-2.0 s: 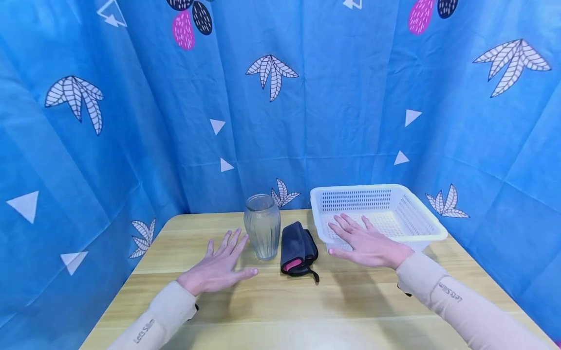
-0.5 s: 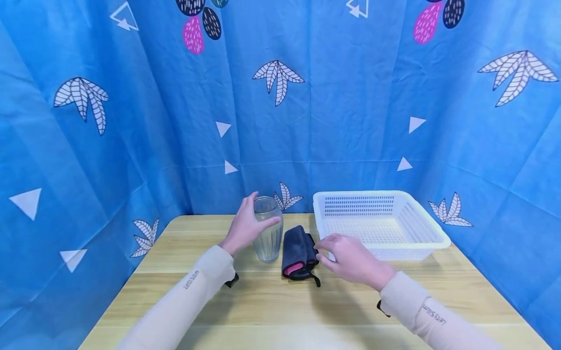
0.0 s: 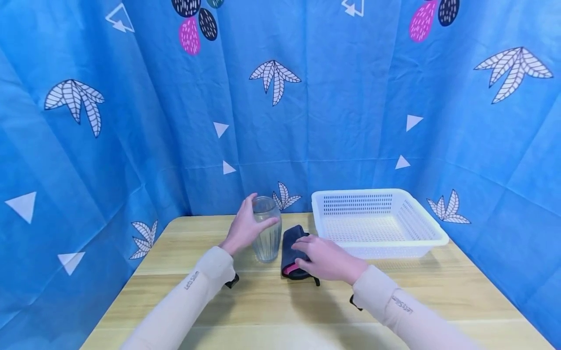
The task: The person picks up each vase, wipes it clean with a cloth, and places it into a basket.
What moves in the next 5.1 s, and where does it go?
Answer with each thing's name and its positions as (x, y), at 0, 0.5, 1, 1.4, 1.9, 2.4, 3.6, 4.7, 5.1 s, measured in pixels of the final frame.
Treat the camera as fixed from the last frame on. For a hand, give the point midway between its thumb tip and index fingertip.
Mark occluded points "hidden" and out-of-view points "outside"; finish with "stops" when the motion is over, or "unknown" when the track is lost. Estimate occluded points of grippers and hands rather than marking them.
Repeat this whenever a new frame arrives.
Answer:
dark gray and pink cloth: (295, 252) (294, 253) (294, 254) (293, 254) (291, 253) (290, 254) (290, 227) stops
right hand: (290, 255) (284, 247) (291, 239) (295, 239) (292, 240) (286, 241) (282, 215) stops

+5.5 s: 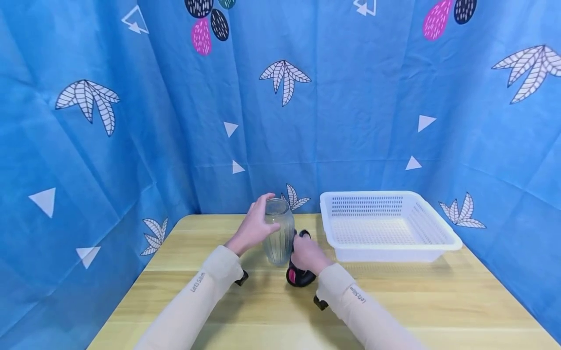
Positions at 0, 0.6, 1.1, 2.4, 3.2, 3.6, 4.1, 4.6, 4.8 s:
dark gray and pink cloth: (300, 260) (301, 248) (298, 232) (298, 223) (301, 259) (300, 231) (299, 242) (299, 262) (300, 258)
left hand: (274, 210) (278, 206) stops
right hand: (293, 244) (291, 230) (292, 215) (292, 206) (292, 245) (291, 210) (292, 225) (291, 246) (291, 238)

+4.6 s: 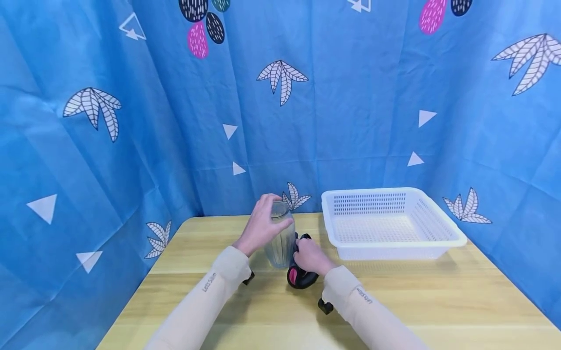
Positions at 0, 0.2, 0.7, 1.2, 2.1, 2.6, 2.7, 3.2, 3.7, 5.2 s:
dark gray and pink cloth: (302, 263) (302, 259) (300, 228) (301, 258) (300, 237) (300, 245) (300, 255) (302, 262) (300, 231) (301, 239)
right hand: (292, 248) (292, 240) (291, 210) (292, 241) (292, 217) (292, 228) (292, 237) (292, 244) (292, 213) (293, 218)

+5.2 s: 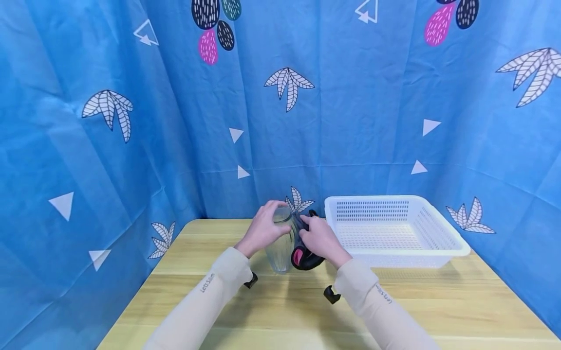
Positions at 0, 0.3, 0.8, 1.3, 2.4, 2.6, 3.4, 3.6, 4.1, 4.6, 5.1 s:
dark gray and pink cloth: (304, 243) (303, 233) (305, 270) (306, 259) (304, 269) (304, 270) (302, 237) (302, 242) (303, 272) (305, 273) (305, 250)
right hand: (296, 222) (295, 216) (298, 258) (296, 241) (295, 251) (294, 254) (295, 218) (295, 224) (294, 254) (295, 255) (296, 228)

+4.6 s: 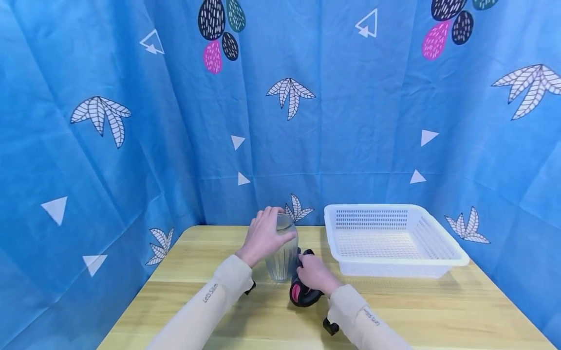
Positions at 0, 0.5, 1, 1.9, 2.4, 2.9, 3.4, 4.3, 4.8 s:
dark gray and pink cloth: (304, 280) (304, 257) (301, 243) (303, 245) (306, 277) (306, 261) (301, 237) (304, 270) (303, 236)
right hand: (295, 262) (296, 234) (293, 225) (293, 233) (294, 263) (296, 244) (293, 223) (295, 251) (296, 219)

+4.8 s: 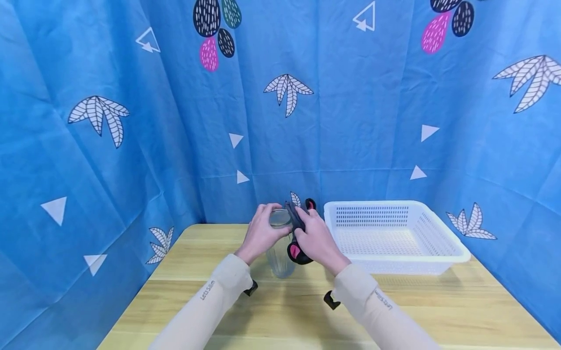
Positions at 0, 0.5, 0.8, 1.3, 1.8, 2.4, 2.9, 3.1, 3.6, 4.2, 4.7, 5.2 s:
dark gray and pink cloth: (301, 233) (304, 256) (306, 275) (309, 258) (302, 239) (307, 272) (307, 241) (304, 230) (306, 254) (306, 273) (305, 245) (304, 246)
right hand: (293, 217) (296, 240) (295, 260) (298, 240) (296, 222) (296, 257) (298, 223) (296, 214) (299, 240) (295, 257) (296, 226) (296, 231)

